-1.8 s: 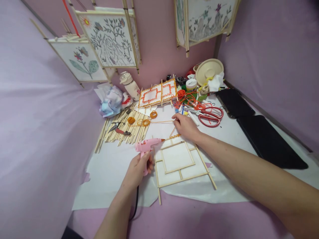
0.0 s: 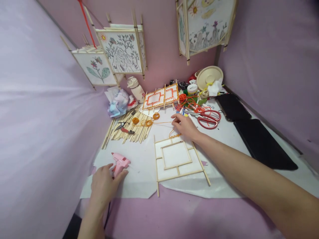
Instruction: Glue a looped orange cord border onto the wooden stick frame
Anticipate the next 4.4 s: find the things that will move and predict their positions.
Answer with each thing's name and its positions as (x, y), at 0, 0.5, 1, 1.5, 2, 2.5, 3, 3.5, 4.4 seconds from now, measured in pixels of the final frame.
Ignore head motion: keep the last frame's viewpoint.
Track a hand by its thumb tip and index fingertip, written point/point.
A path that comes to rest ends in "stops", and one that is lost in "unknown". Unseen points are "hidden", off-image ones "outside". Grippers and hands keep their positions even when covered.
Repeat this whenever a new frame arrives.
orange cord with coiled end: (168, 123) (163, 125) (163, 126) (166, 126) (166, 127) (167, 126) (167, 126) (166, 128) (167, 137)
left hand: (125, 167)/(114, 165) (165, 132)/(164, 133) (166, 134)/(166, 137) (167, 134)/(167, 138) (168, 134)/(169, 137) (169, 133)/(171, 135) (169, 133)/(171, 135) (168, 133)/(169, 134) (163, 133)/(166, 134)
right hand: (174, 123)/(170, 119) (170, 126)/(168, 121) (171, 126)/(166, 123) (176, 130)/(171, 131) (176, 140)/(170, 139) (175, 141)/(171, 141) (178, 131)/(172, 129) (173, 129)/(171, 131) (174, 130)/(168, 130)

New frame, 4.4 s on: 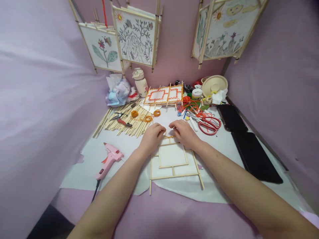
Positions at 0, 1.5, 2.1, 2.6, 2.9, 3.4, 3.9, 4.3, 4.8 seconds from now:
left hand: (164, 131)/(166, 132) (162, 139)/(164, 139) (164, 140)/(166, 142) (166, 141)/(168, 142) (166, 141)/(168, 142) (167, 142)/(169, 143) stops
right hand: (175, 130)/(168, 128) (167, 134)/(166, 137) (169, 132)/(168, 136) (171, 132)/(164, 135) (170, 135)/(165, 138) (169, 136)/(164, 136) (172, 135)/(167, 137) stops

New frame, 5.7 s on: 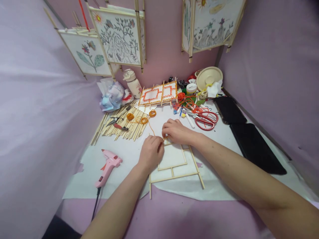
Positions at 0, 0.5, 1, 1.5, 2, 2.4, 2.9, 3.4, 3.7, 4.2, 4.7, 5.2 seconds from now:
left hand: (162, 143)/(165, 145) (160, 136)/(163, 137) (160, 134)/(162, 136) (159, 134)/(161, 135) (160, 134)/(160, 135) (159, 136)/(161, 137) (161, 140)/(162, 139) (161, 142)/(162, 142) stops
right hand: (167, 135)/(164, 138) (171, 136)/(165, 139) (170, 143)/(164, 143) (170, 143)/(164, 143) (170, 139)/(163, 137) (169, 137)/(164, 135) (166, 138)/(161, 138) stops

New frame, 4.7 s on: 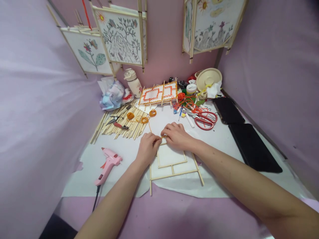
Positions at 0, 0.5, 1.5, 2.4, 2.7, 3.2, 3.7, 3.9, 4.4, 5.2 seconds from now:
left hand: (160, 140)/(161, 142) (160, 140)/(161, 142) (159, 134)/(161, 135) (159, 134)/(160, 136) (159, 135)/(160, 136) (158, 133)/(161, 131) (156, 138)/(158, 137) stops
right hand: (167, 137)/(162, 137) (167, 137)/(162, 136) (167, 137)/(162, 141) (167, 138)/(162, 142) (167, 138)/(161, 142) (170, 136)/(161, 132) (168, 140)/(156, 130) (168, 140)/(156, 132) (165, 141)/(157, 137) (165, 139)/(159, 138)

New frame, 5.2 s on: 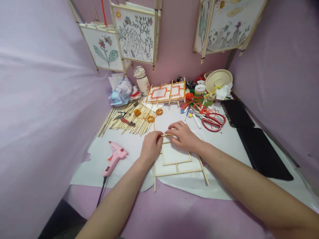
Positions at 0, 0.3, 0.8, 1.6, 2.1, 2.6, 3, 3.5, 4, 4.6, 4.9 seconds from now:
orange cord with coiled end: (164, 135) (164, 135) (164, 135) (164, 135) (160, 129) (156, 126) (164, 124) (169, 124) stops
left hand: (161, 138)/(163, 135) (161, 137)/(162, 135) (161, 138)/(162, 134) (161, 137)/(163, 134) (156, 137)/(162, 126) (161, 142)/(169, 137) (158, 135)/(161, 131) (164, 137)/(165, 137) (164, 135)/(165, 137) (122, 158)/(113, 153) (118, 156)/(117, 156)
right hand: (172, 137)/(165, 135) (171, 137)/(165, 136) (171, 138)/(164, 136) (174, 133)/(167, 131) (166, 134)/(160, 128) (158, 123)/(158, 126) (168, 120)/(168, 117) (176, 122)/(173, 119) stops

